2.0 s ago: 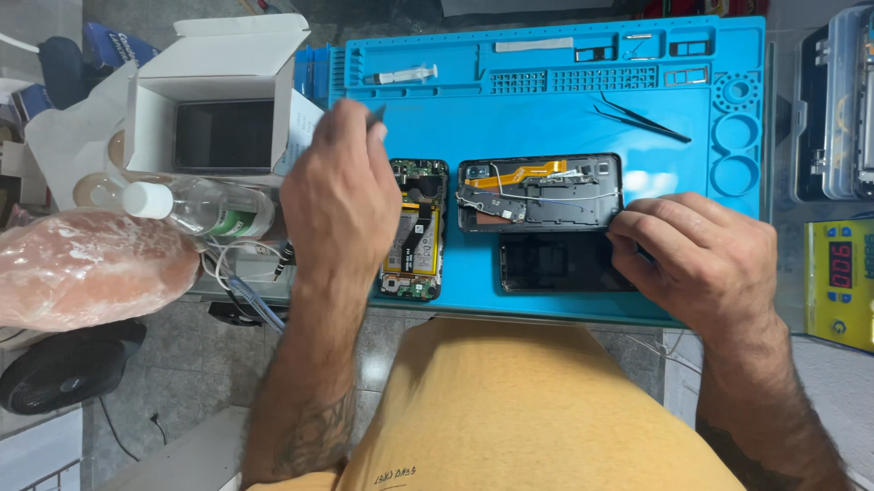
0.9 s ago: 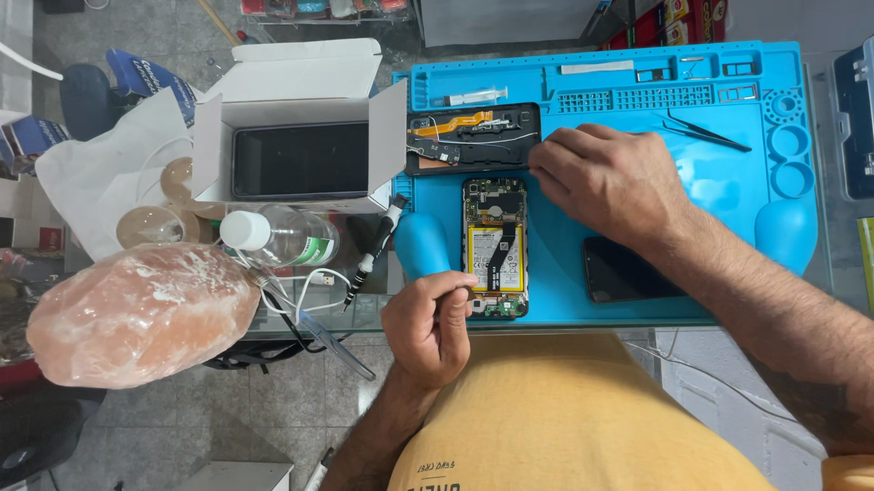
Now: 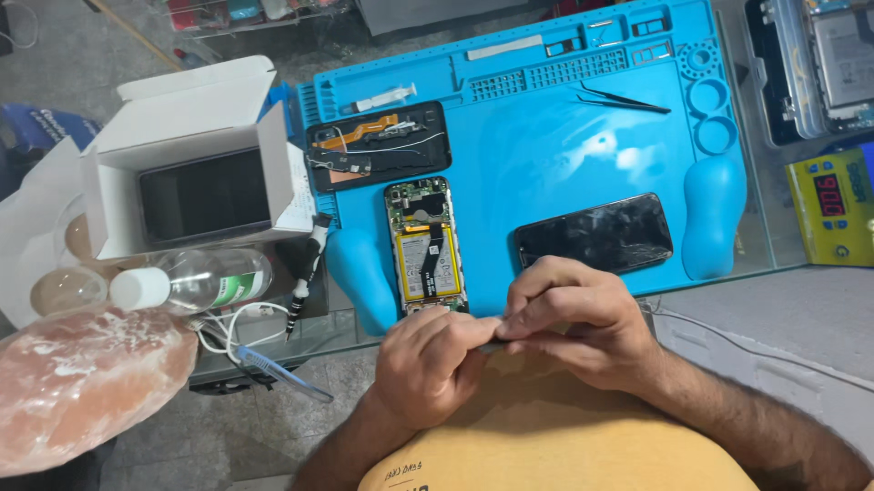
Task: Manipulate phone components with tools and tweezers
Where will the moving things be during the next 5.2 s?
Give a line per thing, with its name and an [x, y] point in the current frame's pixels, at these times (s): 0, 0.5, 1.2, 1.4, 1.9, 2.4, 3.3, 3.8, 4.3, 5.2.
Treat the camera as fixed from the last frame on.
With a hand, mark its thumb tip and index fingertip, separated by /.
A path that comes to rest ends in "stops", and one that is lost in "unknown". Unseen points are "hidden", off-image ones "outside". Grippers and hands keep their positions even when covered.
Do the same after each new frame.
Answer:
silver phone with stickers and cracked screen: [593, 239] [593, 239] [603, 242] [607, 246] [589, 249] [598, 268] [584, 257] [581, 257] [574, 255] [568, 256]
thin metal pry card: [494, 345] [743, 197] [765, 188] [748, 199] [734, 197] [719, 206] [693, 222] [697, 229] [695, 234] [691, 243]
left hand: [489, 339]/[493, 329] [588, 294]/[551, 214] [603, 239]/[596, 232] [597, 245]/[594, 236] [603, 252]/[589, 244] [612, 286]/[599, 274] [603, 269]/[574, 247] [598, 261]/[581, 259] [600, 257]/[579, 252] [631, 302]/[546, 222]
right hand: [507, 348]/[504, 333] [722, 194]/[756, 188] [758, 184]/[754, 185] [746, 190]/[737, 194] [730, 186]/[730, 190] [722, 193]/[722, 198] [681, 220]/[692, 221] [680, 224]/[687, 219] [677, 229]/[682, 226] [664, 239]/[686, 237]

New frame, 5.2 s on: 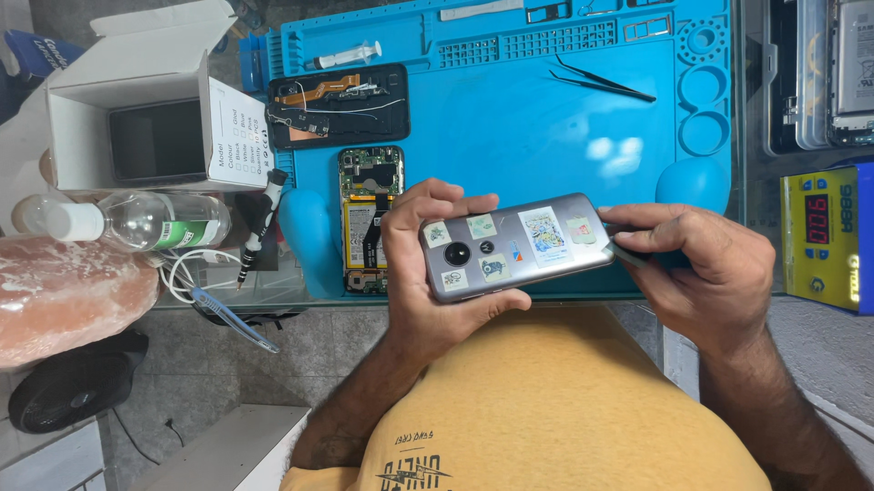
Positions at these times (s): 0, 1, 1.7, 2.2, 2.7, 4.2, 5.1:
silver phone with stickers and cracked screen: [518, 248] [514, 234] [516, 231] [511, 229] [506, 238] [516, 255] [503, 237]
thin metal pry card: [628, 254] [624, 261] [625, 257] [619, 260] [625, 261] [622, 309] [646, 261]
left hand: [530, 308]/[448, 213] [516, 276]/[448, 185] [514, 267]/[455, 195] [511, 263]/[454, 176] [495, 273]/[453, 167] [491, 254]/[469, 224] [508, 257]/[492, 225]
right hand: [603, 246]/[623, 246] [606, 247]/[625, 253] [610, 243]/[625, 248] [604, 248]/[621, 251] [603, 253]/[633, 253] [610, 298]/[633, 300] [610, 259]/[631, 252]

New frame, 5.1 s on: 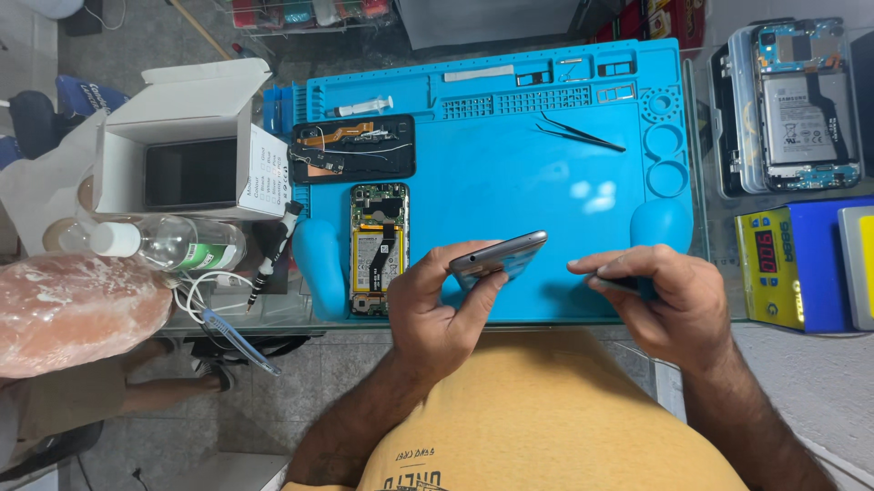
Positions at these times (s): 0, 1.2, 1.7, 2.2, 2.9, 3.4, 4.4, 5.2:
silver phone with stickers and cracked screen: [497, 258] [543, 252] [532, 246] [526, 263] [524, 265] [527, 267] [525, 286] [532, 279]
thin metal pry card: [621, 282] [640, 259] [640, 251] [633, 262] [631, 268] [632, 266] [626, 279] [621, 277]
left hand: [502, 276]/[488, 247] [530, 263]/[540, 242] [438, 260]/[426, 242] [416, 266]/[331, 210] [415, 249]/[332, 207] [520, 292]/[490, 246] [535, 308]/[507, 292] [421, 330]/[277, 250]
right hand: [591, 282]/[608, 274] [607, 235]/[603, 223] [608, 243]/[608, 212] [597, 257]/[604, 239] [597, 263]/[603, 245] [600, 262]/[604, 245] [586, 276]/[588, 258] [594, 268]/[588, 254]

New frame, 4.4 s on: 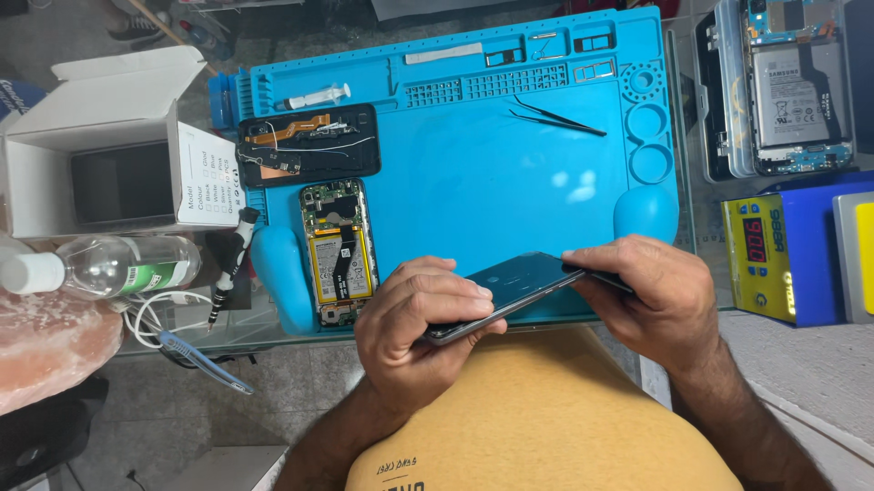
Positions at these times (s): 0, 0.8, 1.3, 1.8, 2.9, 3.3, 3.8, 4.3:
silver phone with stickers and cracked screen: [503, 296] [511, 284] [521, 282] [511, 282] [496, 291] [500, 290] [502, 278] [500, 273]
thin metal pry card: [609, 280] [605, 278] [622, 276] hidden [616, 300] [614, 304] [610, 302] [613, 295]
left hand: [513, 324]/[483, 311] [386, 370]/[190, 313] [494, 304]/[490, 288] [475, 297]/[484, 286] [464, 298]/[476, 308] [477, 312]/[483, 308] [469, 286]/[480, 280] [471, 279]/[472, 275]
right hand: [568, 277]/[569, 258] [576, 269]/[569, 255] [579, 272]/[592, 236] [432, 470]/[381, 405] [573, 277]/[578, 269] [572, 272]/[591, 285] [570, 271]/[589, 280] [578, 267]/[581, 261]

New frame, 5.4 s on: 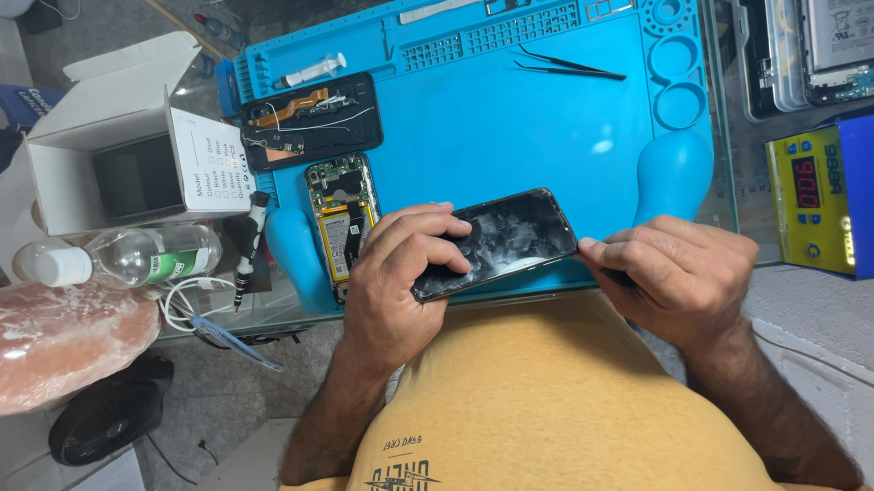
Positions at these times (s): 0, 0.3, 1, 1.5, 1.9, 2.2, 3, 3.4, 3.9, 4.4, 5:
silver phone with stickers and cracked screen: [492, 245] [492, 244] [521, 236] [482, 219] [488, 212] [478, 217] [464, 216] stops
thin metal pry card: [615, 274] [620, 269] [626, 258] hidden hidden hidden [604, 168] stops
left hand: [460, 260]/[462, 264] [475, 260]/[464, 254] [485, 255]/[479, 249] [482, 253]/[490, 260] [517, 256]/[496, 235] [526, 280]/[491, 245] [278, 295]/[259, 303] [290, 274]/[239, 228] [298, 277]/[259, 215] [304, 265]/[242, 216] [401, 263]/[271, 218]
right hand: [577, 236]/[606, 263] [579, 238]/[587, 243] [582, 235]/[592, 233] [584, 210]/[574, 205] [619, 191]/[568, 153] [604, 198]/[562, 151] [503, 235]/[492, 213] [379, 252]/[372, 224] [380, 248]/[373, 208] [392, 261]/[377, 225] [393, 250]/[372, 228]

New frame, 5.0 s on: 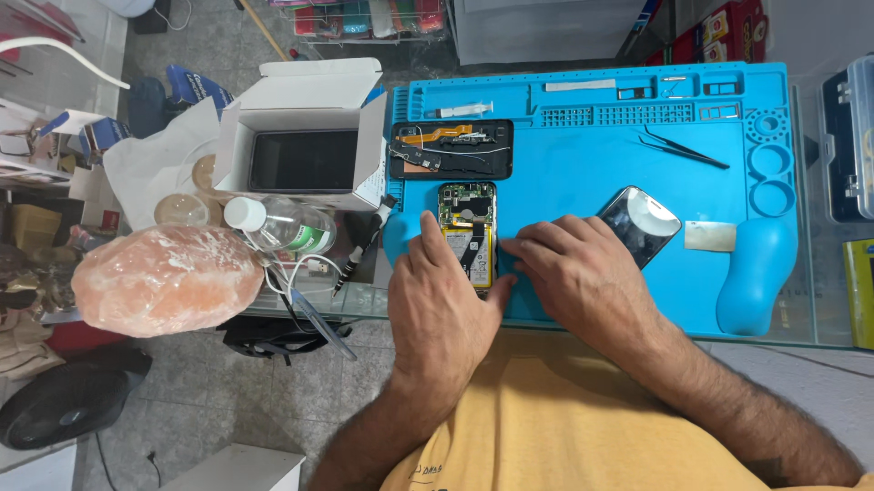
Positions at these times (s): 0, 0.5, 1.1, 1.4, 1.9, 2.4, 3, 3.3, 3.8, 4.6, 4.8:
opened phone with yellow-edged battery: [468, 243] [468, 241] [464, 234] [518, 223] [591, 219] [586, 208] [576, 209] [569, 220] [570, 222] [572, 226] [584, 227]
left hand: [517, 280]/[423, 214] [500, 263]/[431, 221] [495, 261]/[419, 217] [542, 263]/[479, 198] [607, 271]/[561, 182] [603, 256]/[558, 168] [589, 248]/[552, 173] [585, 257]/[547, 180] [586, 264]/[547, 181] [597, 275]/[540, 185] [570, 250]/[539, 186]
right hand: [520, 265]/[505, 242] [589, 266]/[589, 229] [582, 276]/[582, 234] [610, 256]/[584, 245] [617, 252]/[599, 254] [762, 241]/[651, 210] [750, 236]/[627, 239] [723, 250]/[637, 264] [707, 274]/[630, 269] [598, 251]/[586, 261] [613, 248]/[589, 246]

